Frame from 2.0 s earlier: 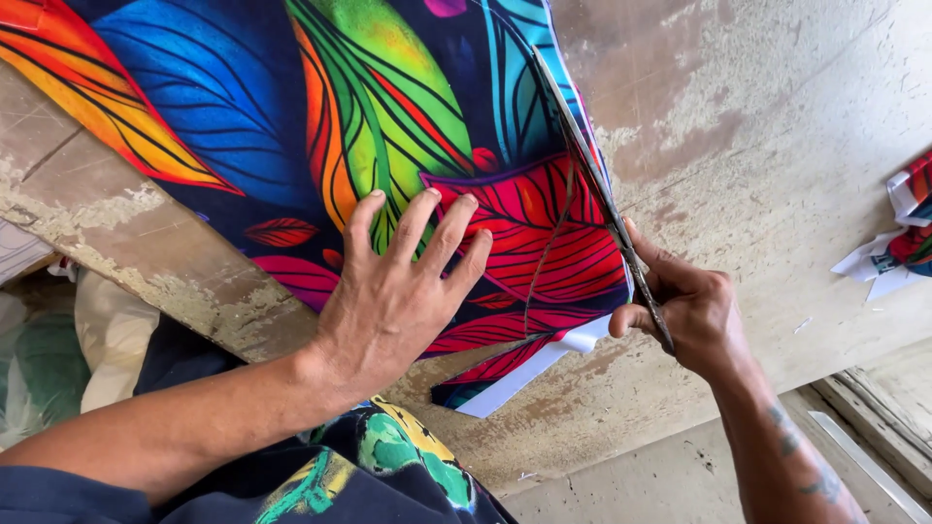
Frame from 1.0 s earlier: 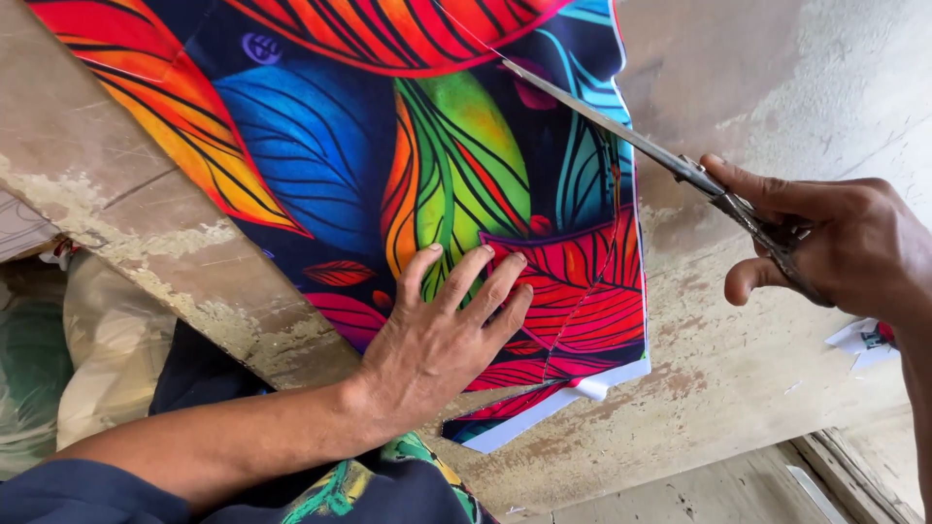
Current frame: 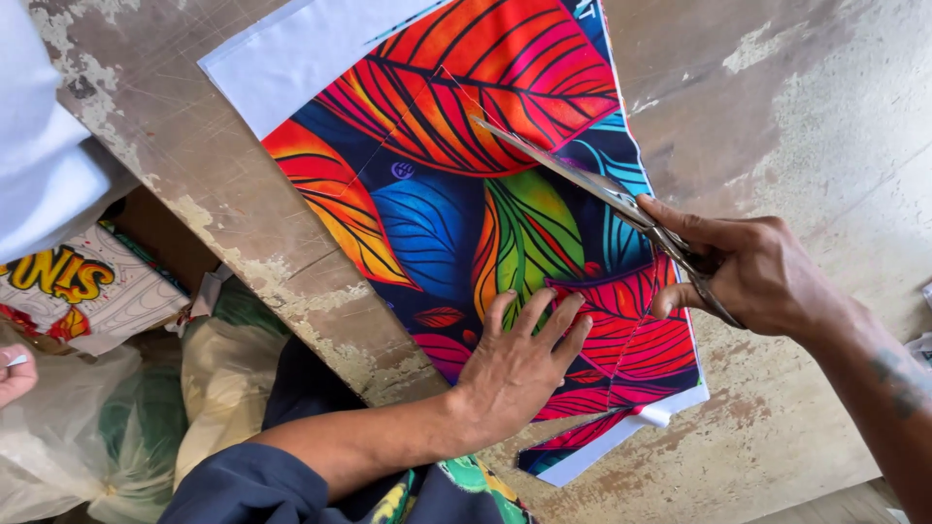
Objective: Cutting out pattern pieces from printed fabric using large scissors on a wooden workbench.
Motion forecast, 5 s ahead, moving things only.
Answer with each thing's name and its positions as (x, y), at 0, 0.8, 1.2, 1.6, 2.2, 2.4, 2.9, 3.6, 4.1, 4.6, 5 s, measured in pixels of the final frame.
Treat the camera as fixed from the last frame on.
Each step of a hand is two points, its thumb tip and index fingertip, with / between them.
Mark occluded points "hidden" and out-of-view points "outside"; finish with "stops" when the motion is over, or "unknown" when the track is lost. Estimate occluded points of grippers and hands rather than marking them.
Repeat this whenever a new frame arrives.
large metal scissors: (633, 214) (565, 199) (580, 287) (378, 474) (105, 307) (69, 210) (75, 133) (104, 135) (133, 268) (93, 350) (174, 357)
leaf-print fabric sleeve piece: (502, 240) (501, 238) (504, 257) (462, 259) (462, 259) (462, 259) (462, 259) (462, 259) (462, 259) (462, 259) (364, 199)
left hand: (556, 373)/(585, 318) (478, 300)/(482, 235) (460, 333)/(472, 254) (260, 83)/(355, 5) (246, 78)/(329, 26) (261, 77)/(343, 22) (277, 66)/(346, 16) (273, 70)/(344, 25) (253, 87)/(347, 28) (243, 92)/(346, 29) (298, 160)/(285, 149)
right hand: (664, 310)/(650, 202) (575, 291)/(586, 193) (579, 398)/(605, 273) outside/(382, 498) outside/(117, 315) outside/(65, 221) outside/(70, 145) outside/(84, 148) outside/(130, 286) outside/(104, 353) (52, 506)/(155, 383)

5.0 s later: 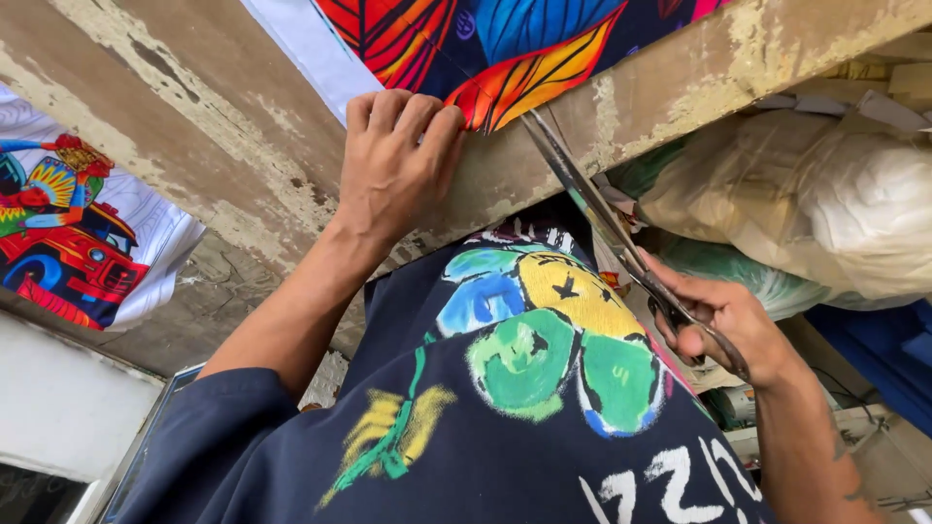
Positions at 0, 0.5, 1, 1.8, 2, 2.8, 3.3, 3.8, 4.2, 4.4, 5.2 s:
large metal scissors: (619, 240) (631, 234) (632, 224) (673, 223) (646, 220) (577, 174) (563, 161) (520, 125) (486, 95) (485, 131) outside
leaf-print fabric sleeve piece: (524, 36) (528, 43) (528, 36) (539, 25) (546, 27) outside outside stops
left hand: (459, 112)/(449, 122) (461, 103)/(446, 108) (460, 97)/(446, 103) (456, 100)/(443, 105) (455, 98)/(444, 105) (452, 113)/(455, 116) (443, 106)/(439, 102) (419, 122)/(383, 58) (418, 123)/(384, 60) (368, 85)/outside outside
right hand: (686, 339)/(640, 257) (669, 288)/(633, 224) (685, 279)/(635, 215) (726, 304)/(682, 218) (716, 276)/(644, 211) (601, 254)/(587, 166) (583, 251)/(579, 162) (535, 211)/(533, 113) (500, 191)/(495, 86) (514, 249)/(510, 113) outside

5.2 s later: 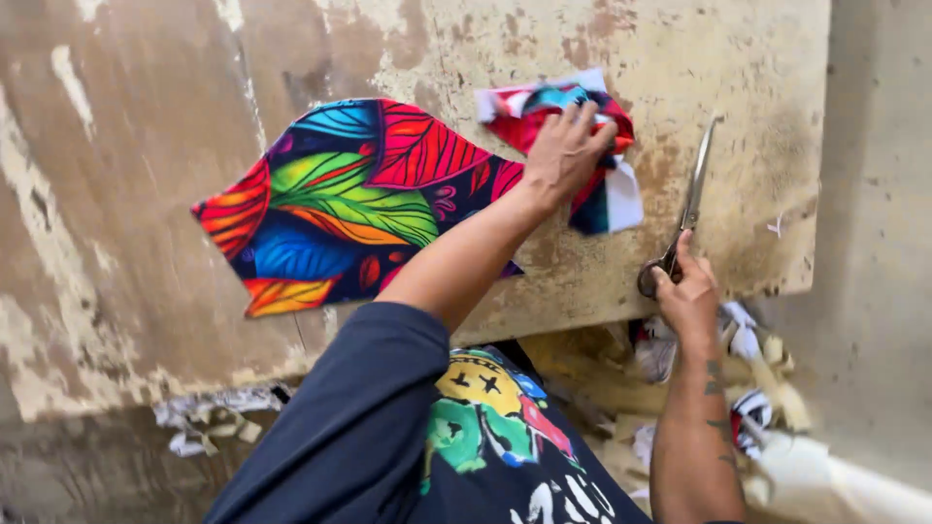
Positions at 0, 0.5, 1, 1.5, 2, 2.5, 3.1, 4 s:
large metal scissors: (684, 226) (713, 219) stops
leaf-print fabric sleeve piece: (349, 204) (385, 218) (274, 68) outside stops
bunch of fabric offcuts: (571, 148) (653, 334) hidden hidden hidden hidden hidden hidden
orange-flower fabric panel: hidden hidden hidden hidden outside (459, 271) (309, 103) (378, 242)
left hand: (608, 165)/(605, 132) (471, 242)/(452, 185) (301, 68)/outside outside outside (464, 244)/(424, 200) outside (246, 269)/(209, 239)
right hand: (656, 271)/(686, 231) (692, 361)/(687, 297) (495, 140)/(537, 93) (470, 128)/(526, 78) (471, 123)/(529, 76) (516, 183)/(508, 172) (636, 133)/(615, 118) (498, 238)/(531, 185)

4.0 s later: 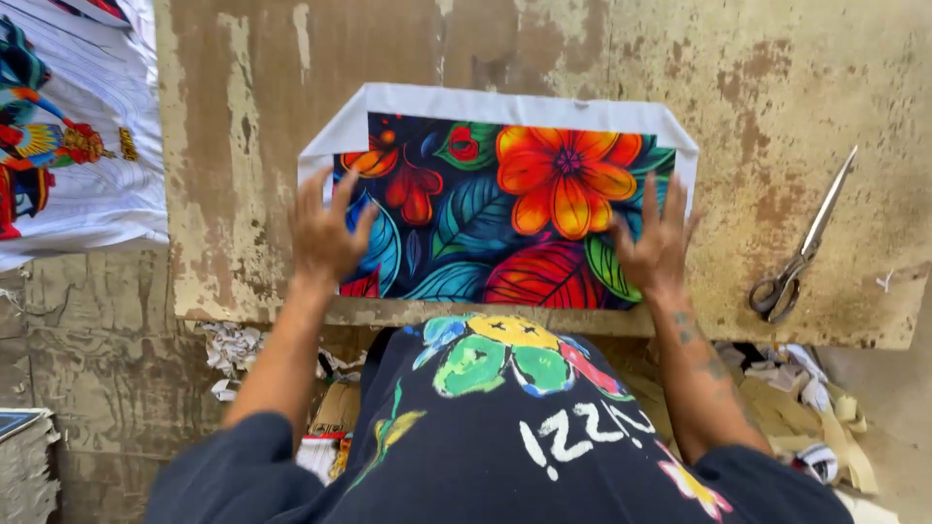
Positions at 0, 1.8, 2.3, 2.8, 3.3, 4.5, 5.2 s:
orange-flower fabric panel: (495, 204) (490, 163) stops
leaf-print fabric panel marked RIGHT: hidden outside outside (569, 131) (437, 229) (533, 206) (533, 114)
left hand: (376, 205)/(357, 169) (348, 25)/outside outside unknown
right hand: (607, 220)/(649, 176) outside unknown

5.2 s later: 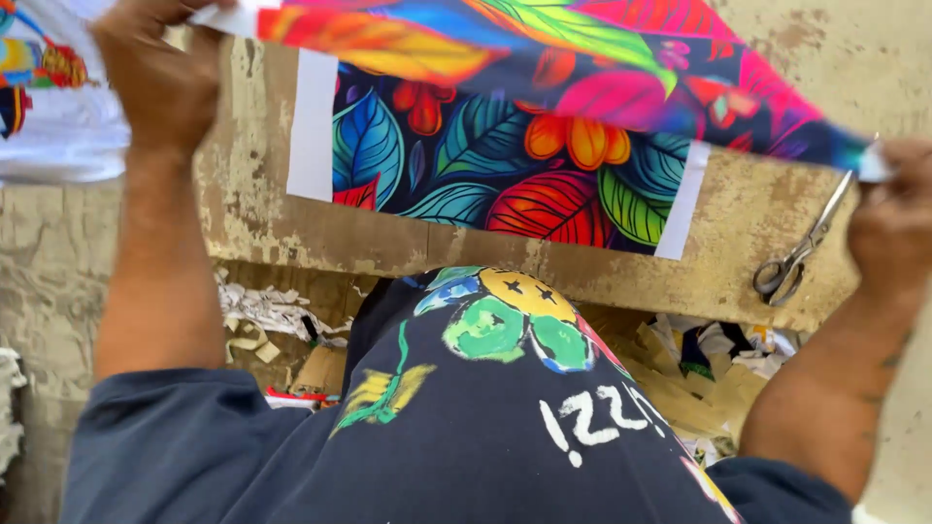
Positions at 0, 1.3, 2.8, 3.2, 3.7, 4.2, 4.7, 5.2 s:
leaf-print fabric panel marked RIGHT: (561, 58) (499, 134) (513, 144) (499, 161) stops
left hand: outside (316, 167)/(282, 148) (316, 196)/(293, 171) (314, 191)/(292, 163) (313, 186)/(293, 164) (310, 187)/(290, 164) (345, 166)/(333, 146) (506, 215)/(502, 221)
right hand: (874, 174)/(877, 158) (678, 223)/(713, 212) (662, 238)/(691, 231) (676, 235)/(709, 229) (682, 225)/(717, 219) (673, 234)/(706, 227) (669, 235)/(705, 226) (672, 236)/(697, 230)

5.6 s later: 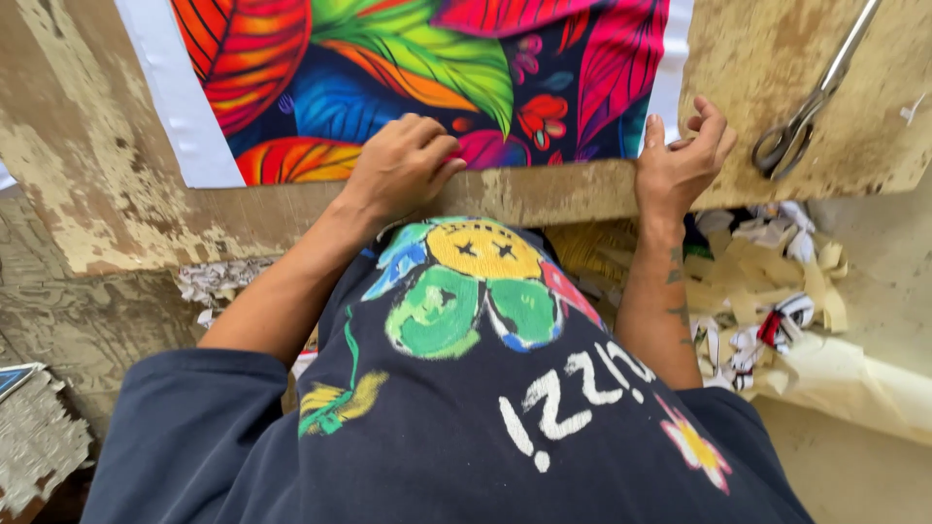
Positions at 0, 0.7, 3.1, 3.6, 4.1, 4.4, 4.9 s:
leaf-print fabric panel marked RIGHT: (430, 65) (432, 16) stops
orange-flower fabric panel: hidden hidden outside outside outside outside (421, 42)
left hand: (452, 151)/(440, 140) (261, 13)/outside unknown
right hand: (654, 116)/(694, 97) outside outside outside (712, 33)/(702, 8) (706, 30)/(740, 6) (700, 85)/(742, 65)

